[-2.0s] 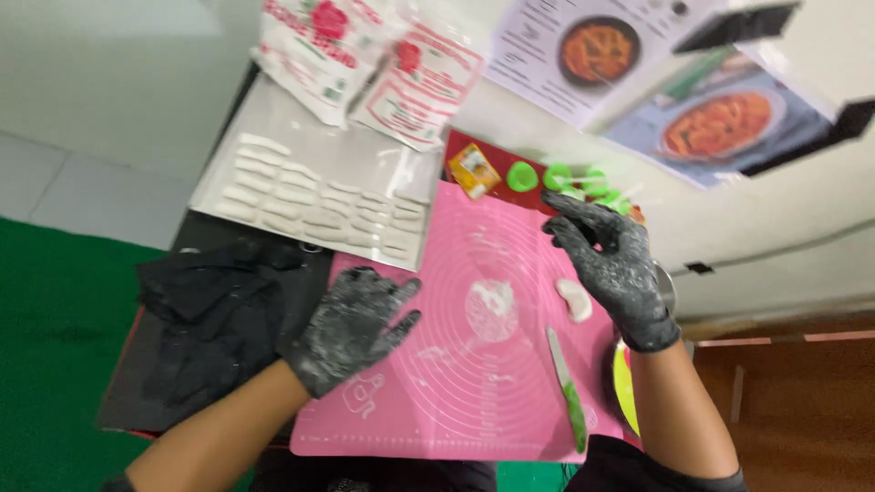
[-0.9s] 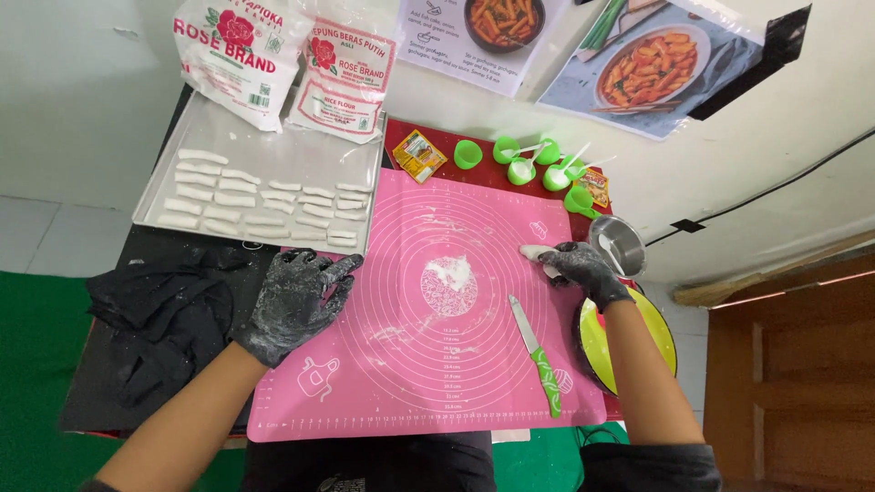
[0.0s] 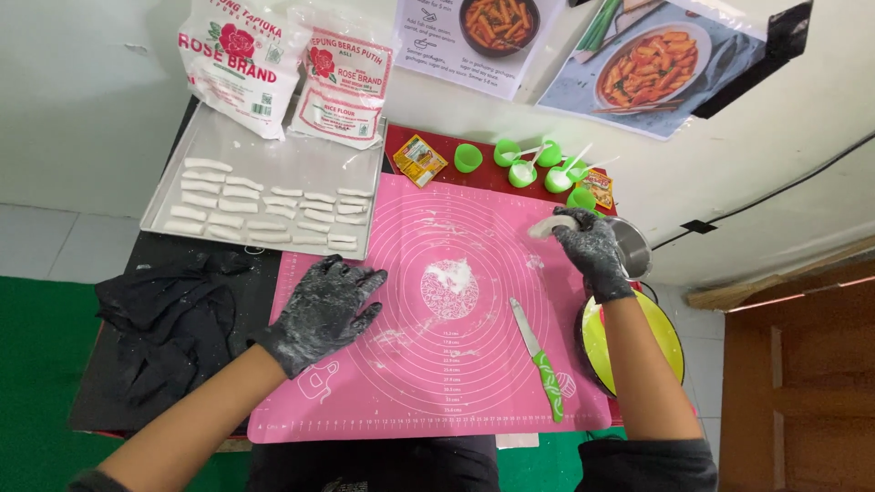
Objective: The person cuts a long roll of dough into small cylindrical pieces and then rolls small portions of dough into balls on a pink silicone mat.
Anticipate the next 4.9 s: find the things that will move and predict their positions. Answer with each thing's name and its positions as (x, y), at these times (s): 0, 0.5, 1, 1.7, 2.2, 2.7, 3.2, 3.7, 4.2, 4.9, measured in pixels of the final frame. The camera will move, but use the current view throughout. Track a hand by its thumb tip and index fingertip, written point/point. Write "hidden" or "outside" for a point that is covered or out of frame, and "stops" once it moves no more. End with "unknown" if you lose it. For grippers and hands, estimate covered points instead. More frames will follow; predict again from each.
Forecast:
lump of white dough: (551, 225) (456, 269) (460, 248) (448, 267) (530, 257) (543, 254) (546, 250) stops
left hand: (380, 303)/(385, 277) (401, 308)/(405, 274) (403, 319)/(405, 278) stops
right hand: (552, 225)/(560, 207) (457, 278)/(454, 246) (453, 258)/(460, 235) (446, 274)/(464, 259) (521, 259)/(532, 247) (531, 257)/(547, 248) (528, 268)/(551, 241) (536, 253)/(549, 238) (532, 257)/(553, 241) (533, 243)/(551, 243)

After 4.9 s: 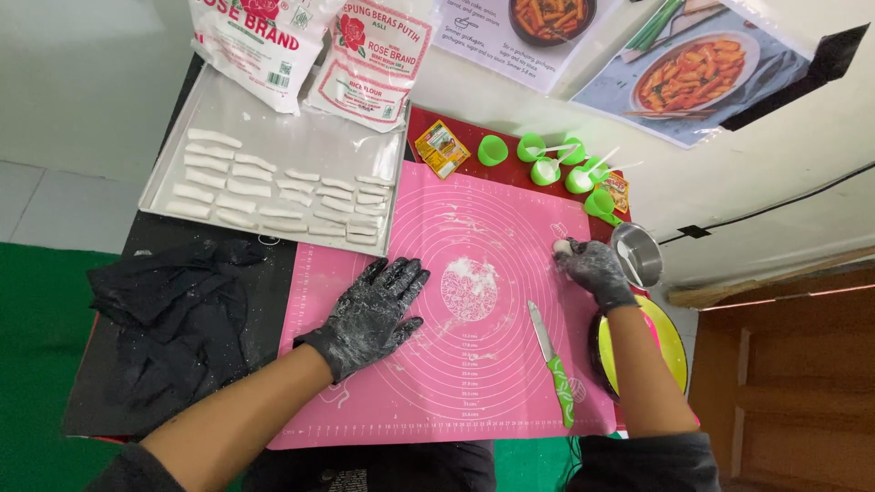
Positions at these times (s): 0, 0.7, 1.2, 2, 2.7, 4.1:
lump of white dough: (563, 249) (563, 247) (567, 247) (507, 253) (461, 272) (483, 259)
right hand: (551, 245)/(565, 244) (559, 254)/(575, 226) (565, 264)/(568, 234) (498, 260)/(504, 241) (465, 302)/(446, 261) (487, 261)/(484, 236)

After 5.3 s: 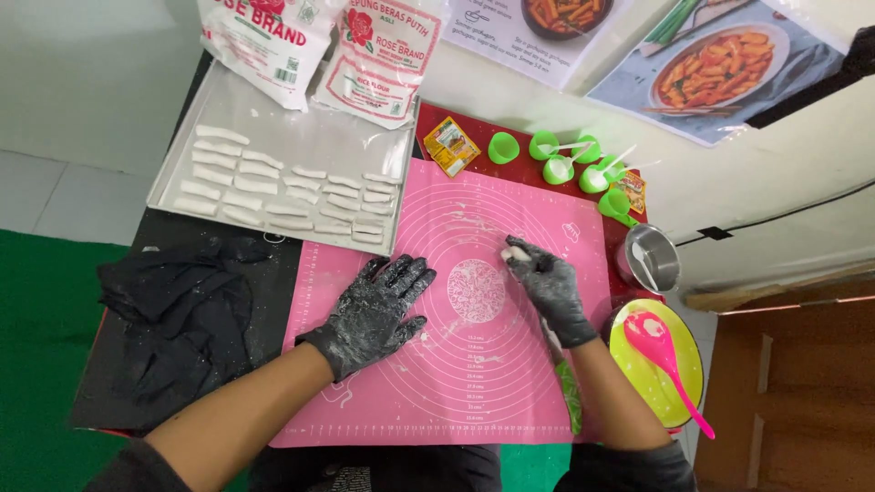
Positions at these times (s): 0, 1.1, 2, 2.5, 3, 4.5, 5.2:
lump of white dough: (515, 256) (500, 268) (491, 266) (484, 258) hidden hidden hidden
knife with green handle: (562, 369) (562, 369) (562, 369) (562, 369) hidden (579, 346) (580, 327)
right hand: (506, 255)/(513, 237) (498, 289)/(488, 259) (473, 272)/(494, 248) (497, 278)/(493, 249) (452, 287)/(456, 258) (554, 294)/(570, 296) (424, 311)/(427, 295)

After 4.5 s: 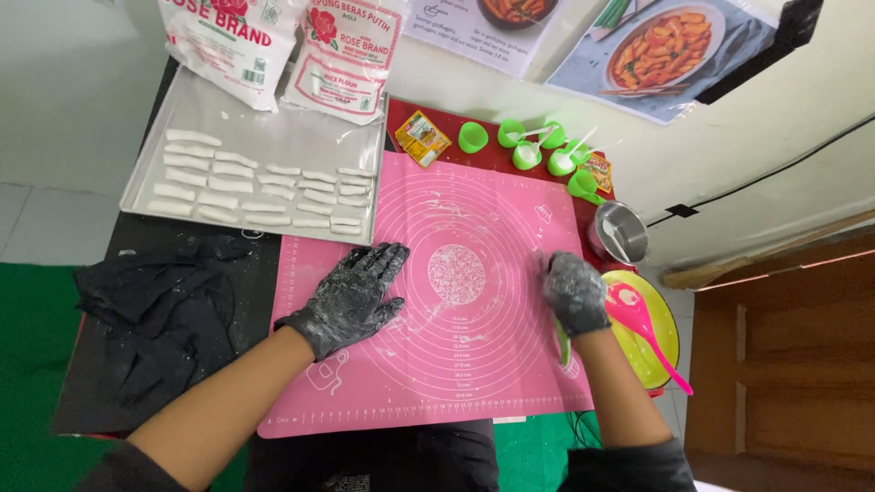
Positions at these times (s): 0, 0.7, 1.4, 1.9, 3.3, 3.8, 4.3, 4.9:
lump of white dough: hidden hidden hidden (469, 226) hidden (497, 260) (440, 228) (422, 232)
left hand: (399, 299)/(402, 254) (394, 295)/(404, 256) (395, 296)/(405, 254) (427, 264)/(433, 222) (494, 231)/(479, 182) (453, 216)/(444, 184) (434, 200)/(441, 192) (424, 186)/(440, 212)
right hand: (532, 271)/(548, 273) (407, 296)/(409, 281) (457, 203)/(453, 222) (531, 190)/(473, 193) (492, 219)/(470, 240) (530, 213)/(498, 239) (458, 261)/(447, 217) (577, 235)/(500, 197)

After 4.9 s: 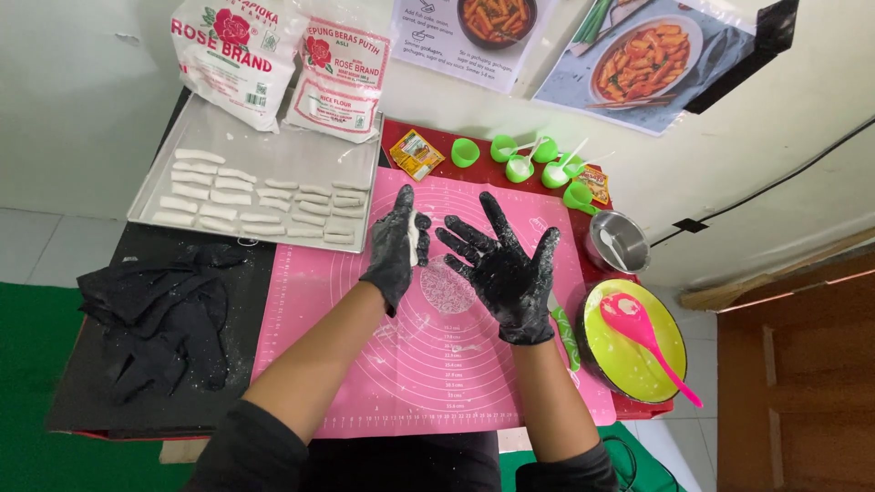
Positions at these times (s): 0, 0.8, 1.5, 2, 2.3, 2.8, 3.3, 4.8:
lump of white dough: (413, 239) (449, 250) (432, 241) (451, 257) (450, 259) (440, 248) (442, 241) (480, 270)
left hand: (413, 195)/(430, 220) (472, 258)/(474, 253) (439, 226)/(444, 227) (471, 274)/(465, 268) (472, 273)/(461, 274) (451, 223)/(453, 240) (448, 222)/(453, 223) (487, 252)/(470, 201)
right hand: (558, 232)/(483, 199) (550, 227)/(452, 210) (571, 221)/(479, 201) (555, 231)/(467, 207) (535, 242)/(464, 204) (561, 240)/(489, 197) (554, 229)/(492, 197) (494, 228)/(473, 256)

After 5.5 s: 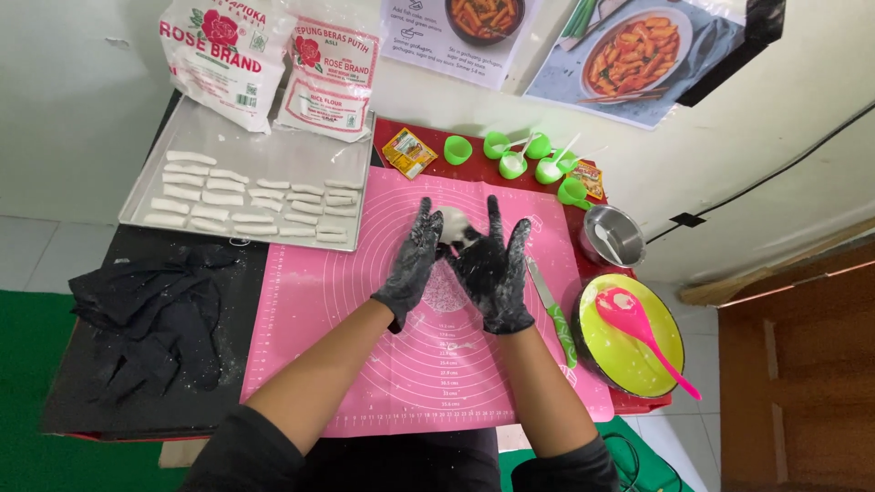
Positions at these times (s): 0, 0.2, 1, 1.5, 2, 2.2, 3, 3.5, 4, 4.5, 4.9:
lump of white dough: (453, 225) (421, 229) (447, 255) (448, 255) (452, 254) (442, 240) (422, 252) (414, 238) (449, 251) (486, 265) (490, 274)
left hand: (433, 216)/(436, 203) (416, 201)/(436, 207) (438, 224)/(457, 227) (470, 261)/(470, 237) (470, 239)/(481, 232) (456, 225)/(467, 225) (427, 207)/(431, 240) (400, 196)/(417, 224) (476, 250)/(476, 213) (491, 262)/(451, 191) (445, 227)/(427, 190)
right hand: (524, 216)/(486, 194) (483, 231)/(439, 210) (558, 226)/(469, 198) (570, 216)/(477, 189) (595, 223)/(537, 180) (587, 225)/(531, 184) (559, 224)/(499, 196) (498, 220)/(451, 209) (474, 220)/(434, 227) (491, 222)/(490, 258) (511, 225)/(496, 261)

